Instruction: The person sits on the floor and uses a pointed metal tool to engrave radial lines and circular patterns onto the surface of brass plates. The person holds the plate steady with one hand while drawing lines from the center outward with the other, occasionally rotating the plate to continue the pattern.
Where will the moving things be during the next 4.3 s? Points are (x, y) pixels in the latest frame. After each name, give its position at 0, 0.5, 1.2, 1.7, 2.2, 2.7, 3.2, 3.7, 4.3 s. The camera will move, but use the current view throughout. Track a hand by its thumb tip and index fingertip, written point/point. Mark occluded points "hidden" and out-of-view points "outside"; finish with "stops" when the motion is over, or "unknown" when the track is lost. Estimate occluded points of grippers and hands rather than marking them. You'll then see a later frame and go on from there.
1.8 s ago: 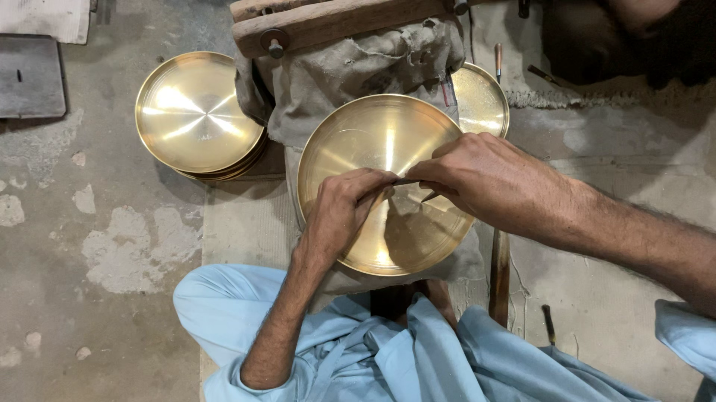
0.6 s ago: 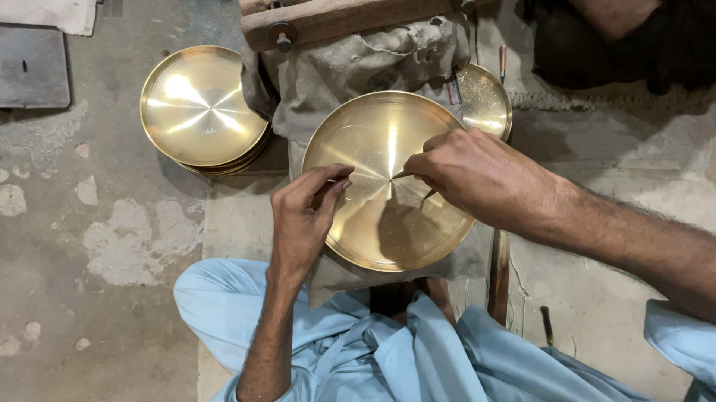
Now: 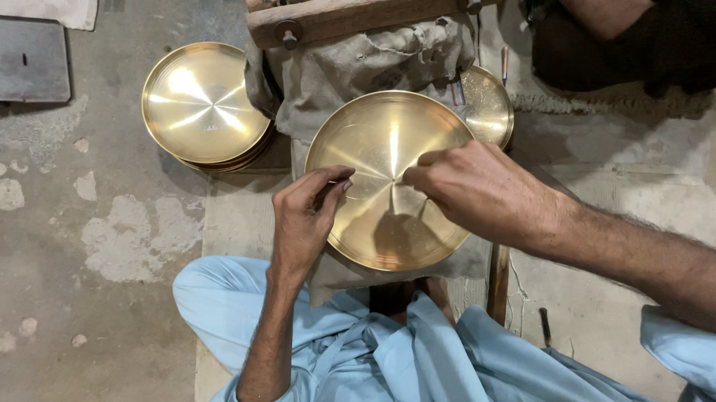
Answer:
dark metal divider compass: (423, 188) (412, 193) (427, 193) (444, 189) (446, 189) (445, 190) (423, 196) (440, 203) hidden
left hand: (347, 185)/(351, 169) (346, 188)/(350, 172) (393, 190)/(401, 172) (423, 203)/(424, 182) (430, 194)/(432, 184) (429, 194)/(430, 185) (405, 205)/(411, 204) (356, 179)/(355, 164) (316, 174)/(309, 155)
right hand: (430, 183)/(412, 175) (411, 192)/(407, 186) (434, 219)/(408, 205) (421, 164)/(403, 152) (421, 168)/(397, 143) (424, 167)/(396, 146) (348, 212)/(329, 157) (459, 227)/(432, 192) (399, 217)/(409, 210)

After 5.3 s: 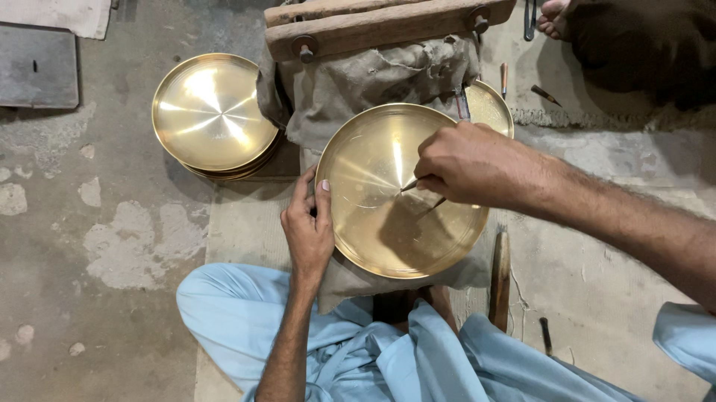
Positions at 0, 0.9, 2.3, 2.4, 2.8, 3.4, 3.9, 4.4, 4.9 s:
dark metal divider compass: (431, 191) (445, 191) (438, 186) (416, 186) (435, 207) hidden hidden hidden (414, 192)
right hand: (421, 189)/(428, 181) (457, 206)/(442, 173) (447, 166)/(450, 160) (422, 187)/(435, 168) (462, 208)/(459, 193) (444, 209)/(437, 202) (436, 236)/(450, 229) (417, 221)/(418, 215) (421, 184)/(433, 188)

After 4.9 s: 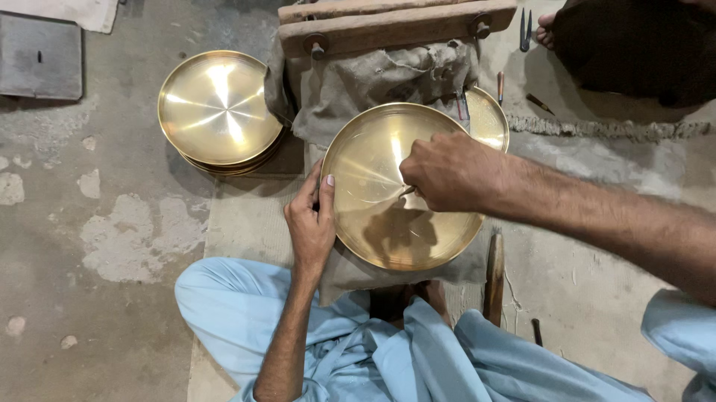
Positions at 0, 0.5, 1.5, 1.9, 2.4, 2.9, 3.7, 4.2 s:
dark metal divider compass: (414, 190) (415, 185) (401, 134) (398, 133) (399, 133) (399, 133) (400, 165) hidden
left hand: (329, 178)/(323, 158) (324, 179)/(324, 183) (391, 151)/(392, 123) (387, 150)/(394, 122) (391, 149)/(394, 118) (392, 148)/(390, 119) (354, 147)/(362, 131) (388, 160)/(394, 134)
right hand: (421, 182)/(433, 187) (418, 164)/(429, 170) (398, 130)/(382, 119) (397, 124)/(386, 123) (398, 123)/(381, 122) (396, 121)/(383, 121) (395, 149)/(393, 141) (409, 118)/(385, 114)

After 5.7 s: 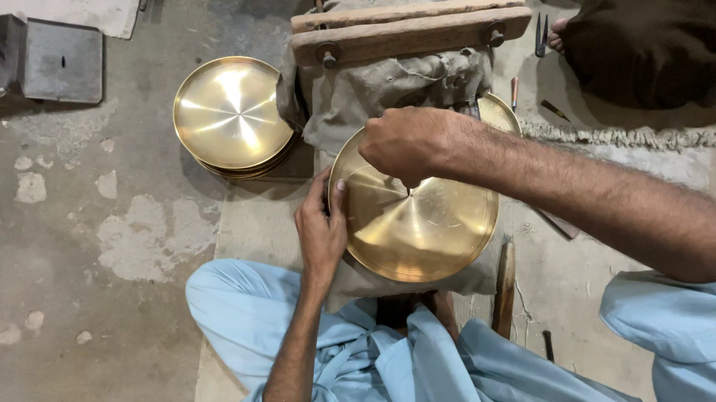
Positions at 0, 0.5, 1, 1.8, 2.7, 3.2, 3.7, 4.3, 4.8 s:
dark metal divider compass: (407, 184) (407, 189) (391, 183) (389, 153) (415, 144) (418, 141) (415, 166) (428, 166) (431, 149)
right hand: (405, 177)/(407, 166) (387, 165)/(396, 164) (390, 174)/(389, 163) (379, 134)/(398, 140) (431, 113)/(449, 130) (431, 133)/(425, 123) (423, 148)/(447, 151) (439, 188)/(429, 153) (444, 143)/(438, 126)

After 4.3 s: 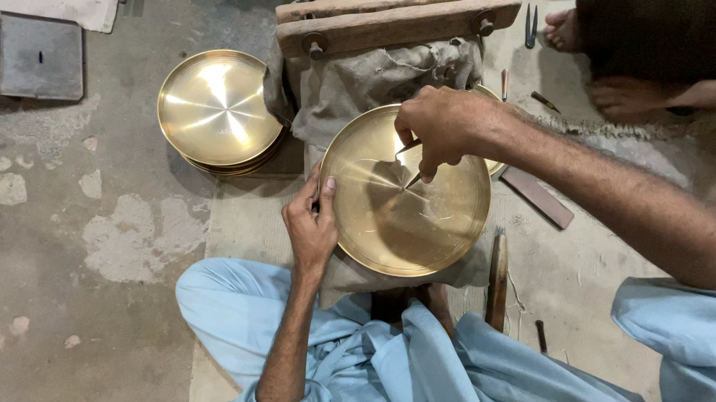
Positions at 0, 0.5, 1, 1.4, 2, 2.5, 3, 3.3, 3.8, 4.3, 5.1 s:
dark metal divider compass: (420, 159) (422, 142) (409, 143) (480, 145) (471, 193) (455, 202) (452, 201) (452, 201) (450, 202) (430, 236) (418, 216)
left hand: (331, 179)/(323, 159) (329, 180)/(321, 160) (327, 181)/(319, 161) (330, 216)/(321, 227) (385, 238)/(376, 192) (395, 236)/(398, 194) stops
right hand: (430, 181)/(420, 146) (435, 136)/(428, 119) (417, 117)/(432, 119) (473, 176)/(449, 119) (465, 195)/(449, 173) (453, 206)/(434, 187) (454, 205)/(431, 185) (456, 205)/(431, 188) (455, 204)/(432, 187) (431, 240)/(424, 235) (409, 193)/(377, 164)

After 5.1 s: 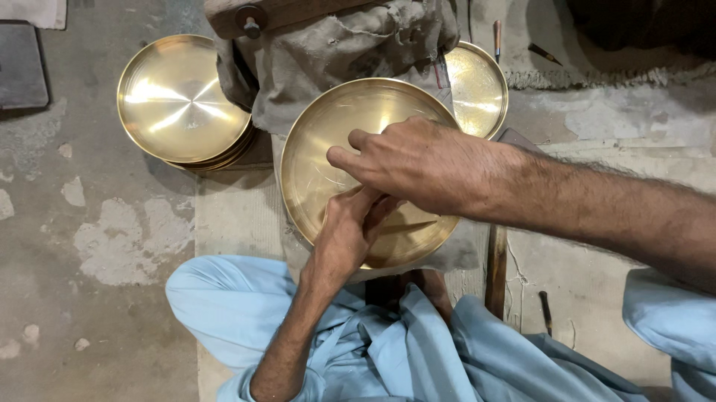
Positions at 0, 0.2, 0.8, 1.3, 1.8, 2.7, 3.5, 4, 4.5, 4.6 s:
dark metal divider compass: (397, 201) (396, 201) (395, 204) hidden hidden hidden (405, 177) (414, 178) (423, 179) (423, 179)
left hand: (397, 204)/(395, 190) (400, 202)/(396, 190) (391, 205)/(396, 187) (380, 222)/(380, 216) (384, 209)/(389, 198) (294, 152)/(301, 144) stops
right hand: (384, 178)/(345, 150) (381, 175)/(352, 153) (384, 176)/(350, 155) (308, 228)/(289, 155) (404, 196)/(408, 180) (431, 275)/(424, 238) (396, 176)/(407, 162) (407, 158)/(415, 158) (430, 203)/(399, 158) (431, 202)/(400, 159)

